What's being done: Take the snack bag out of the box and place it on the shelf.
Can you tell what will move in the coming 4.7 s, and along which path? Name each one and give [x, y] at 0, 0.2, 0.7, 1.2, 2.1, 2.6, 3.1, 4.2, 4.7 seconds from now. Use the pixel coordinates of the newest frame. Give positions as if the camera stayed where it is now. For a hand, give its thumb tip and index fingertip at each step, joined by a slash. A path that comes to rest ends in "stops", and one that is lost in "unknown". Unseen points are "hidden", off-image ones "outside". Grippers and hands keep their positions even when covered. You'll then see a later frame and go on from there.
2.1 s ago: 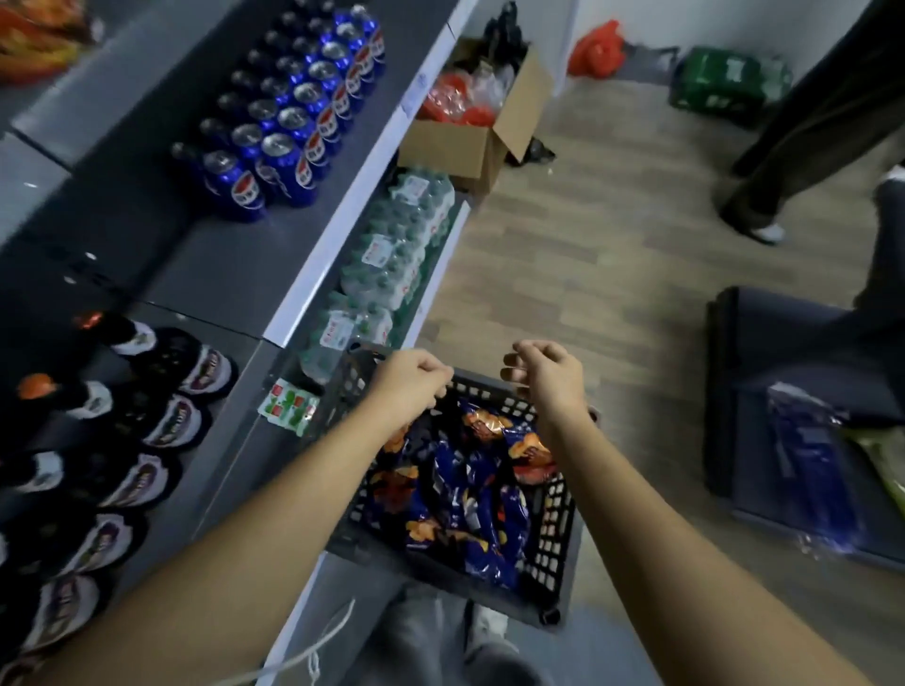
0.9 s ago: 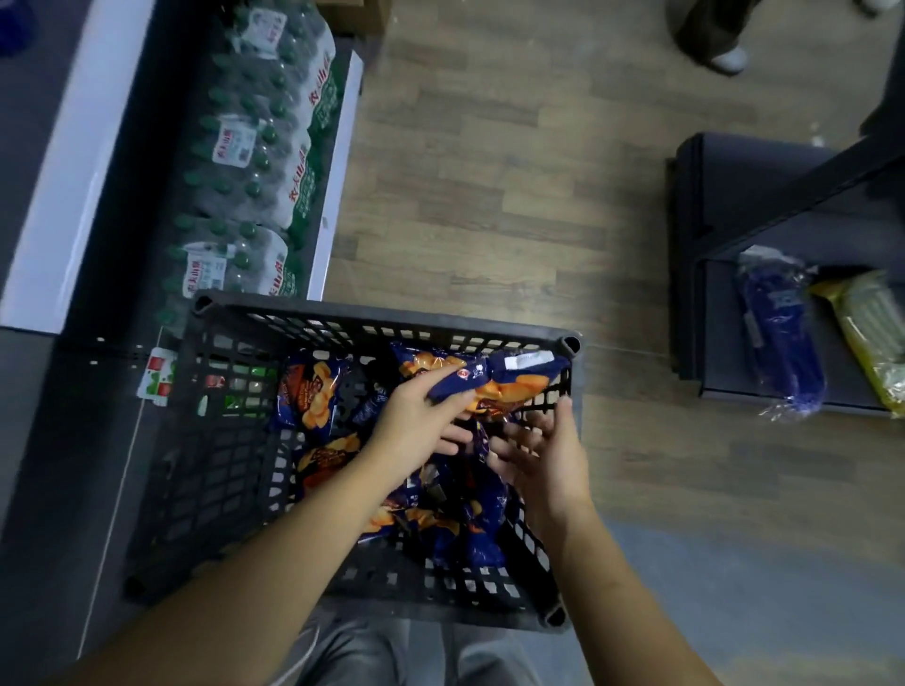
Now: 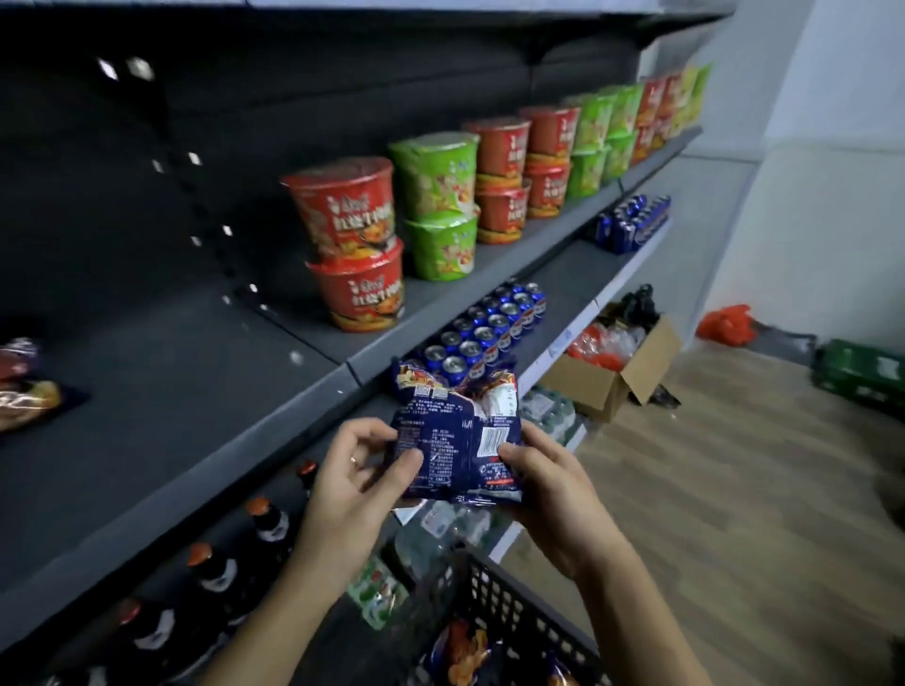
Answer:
blue chip bag: [455, 438] [310, 403] outside outside outside outside outside outside outside
left hand: [420, 461]/[402, 439] [298, 419]/[259, 405] outside outside outside outside outside [342, 449]/[349, 453] [536, 628]/[542, 635]
right hand: [493, 456]/[479, 429] [374, 414]/[354, 384] [55, 393]/outside outside [46, 402]/[54, 370] [44, 406]/[24, 385] [33, 413]/[26, 389] [416, 377]/[407, 389] [636, 625]/[628, 625]

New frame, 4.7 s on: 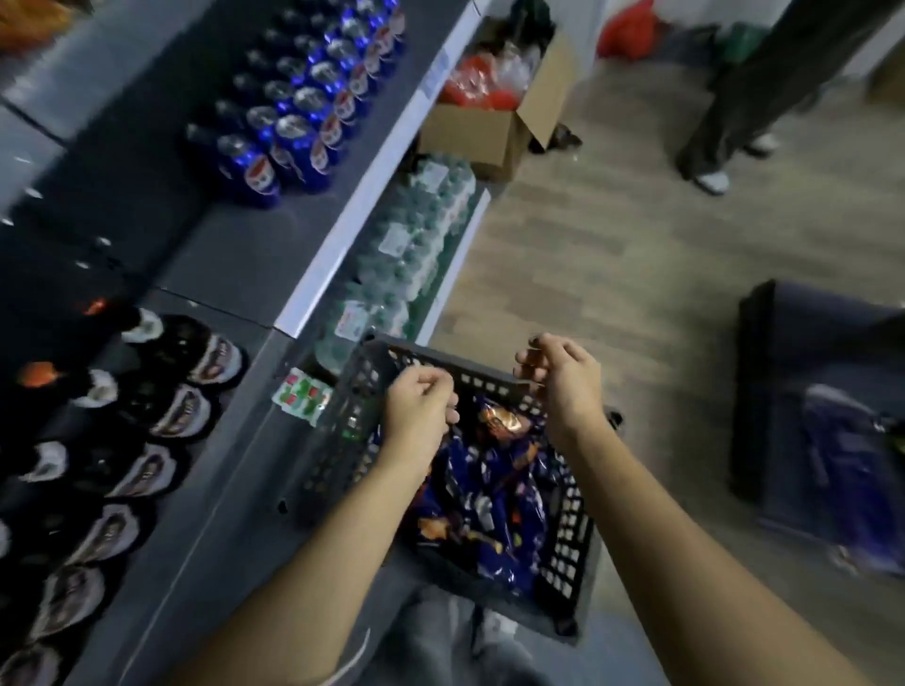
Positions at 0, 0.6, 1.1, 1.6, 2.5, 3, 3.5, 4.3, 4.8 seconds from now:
blue chip bag: hidden [512, 450] [515, 445] [502, 403] outside hidden hidden outside outside
left hand: [442, 380]/[449, 384] [509, 463]/[483, 441] [506, 453]/[494, 444] [486, 408]/[491, 412] outside unknown
right hand: [541, 342]/[532, 345] [547, 461]/[546, 463] [547, 461]/[544, 460] [526, 408]/[516, 416] outside unknown

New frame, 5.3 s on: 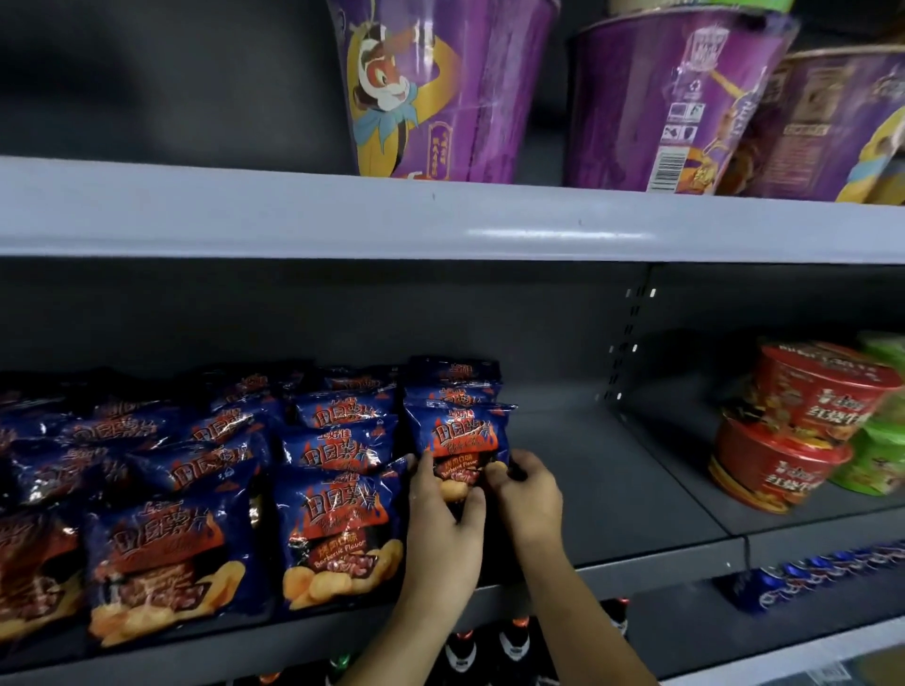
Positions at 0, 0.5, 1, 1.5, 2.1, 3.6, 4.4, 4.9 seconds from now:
blue chip bag: hidden hidden hidden hidden outside outside [518, 445] [503, 413]
left hand: [478, 486]/[429, 444] [496, 490]/[487, 467] outside outside outside outside/[793, 683] [487, 466]/[468, 430] [520, 456]/[505, 424]
right hand: [493, 465]/[496, 457] [570, 465]/[564, 464] outside outside outside outside [558, 460]/[536, 446] [517, 473]/[516, 431]

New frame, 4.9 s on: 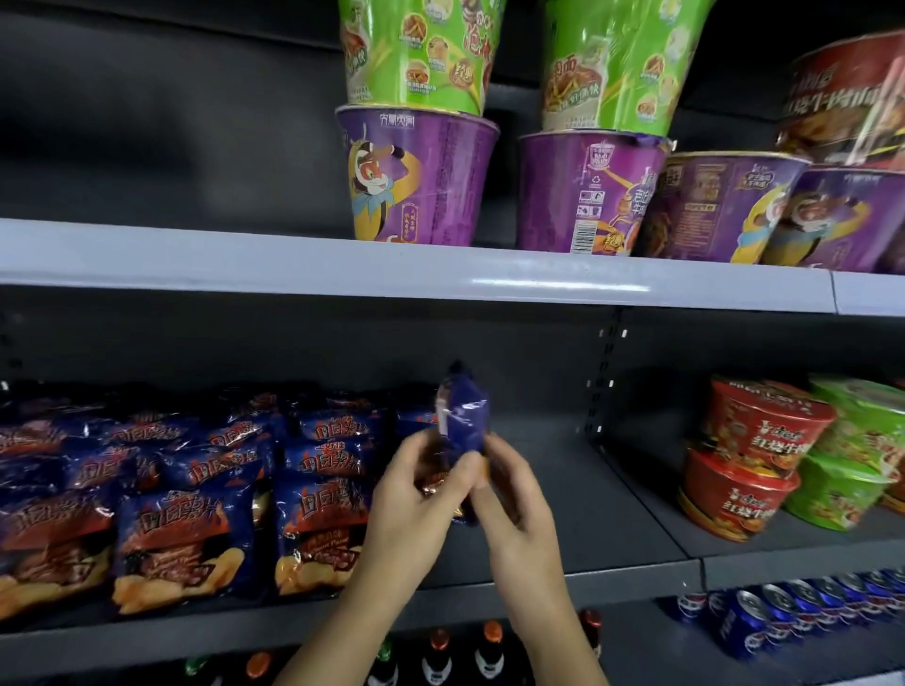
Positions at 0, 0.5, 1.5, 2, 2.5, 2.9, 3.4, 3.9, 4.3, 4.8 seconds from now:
blue chip bag: [461, 421] [469, 466] [444, 509] [459, 524] stops
left hand: [474, 458]/[465, 433] [459, 462]/[458, 443] [416, 502]/[403, 508] [460, 492]/[452, 502] [684, 634]/[671, 649] outside outside outside outside outside
right hand: [472, 473]/[474, 439] [507, 474]/[511, 451] [471, 512]/[477, 495] [535, 492]/[533, 485] [772, 631]/[762, 633] outside outside outside outside outside

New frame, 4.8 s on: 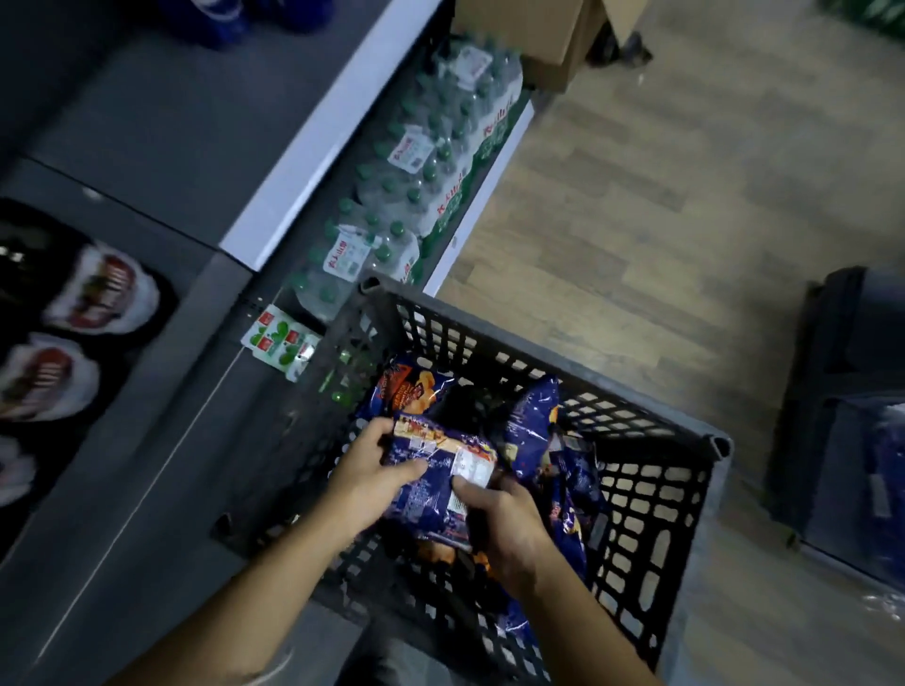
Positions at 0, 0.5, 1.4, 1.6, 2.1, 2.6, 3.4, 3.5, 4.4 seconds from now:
blue chip bag: [438, 478] [347, 403] hidden hidden hidden hidden hidden hidden hidden
left hand: [423, 467]/[414, 436] [307, 395]/[274, 338] unknown
right hand: [448, 488]/[454, 476] [375, 418]/[369, 379] unknown

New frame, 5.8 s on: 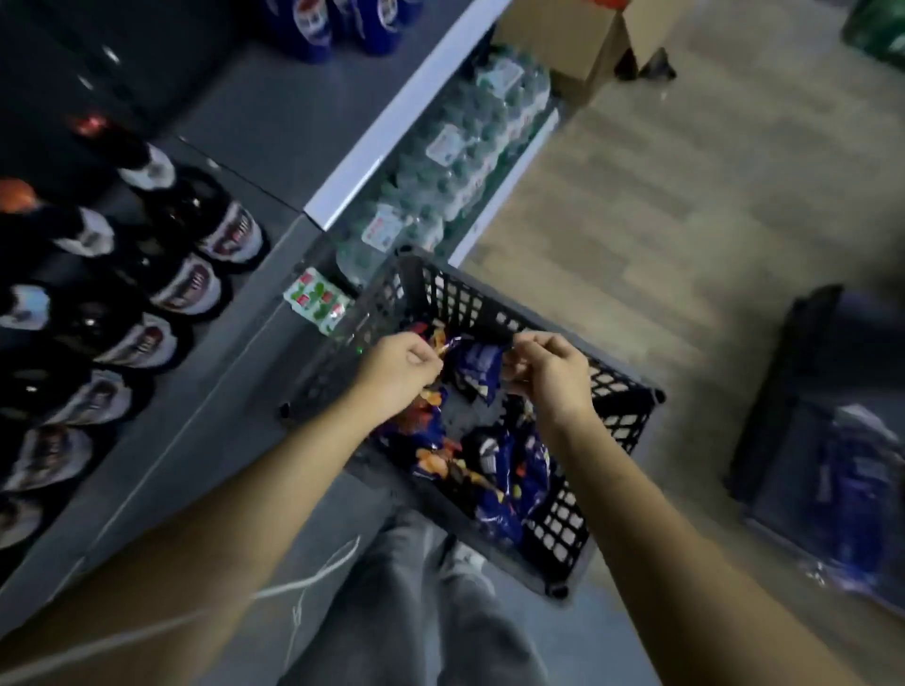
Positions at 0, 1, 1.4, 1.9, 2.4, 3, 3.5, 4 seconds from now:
blue chip bag: [416, 416] [414, 399] [426, 373] [362, 166] hidden hidden hidden hidden
left hand: [437, 364]/[433, 370] [409, 410]/[391, 398] [404, 374]/[398, 371] [334, 231]/[317, 183] unknown
right hand: [521, 346]/[517, 347] [440, 418]/[441, 411] [460, 389]/[463, 389] [454, 224]/[444, 188] unknown

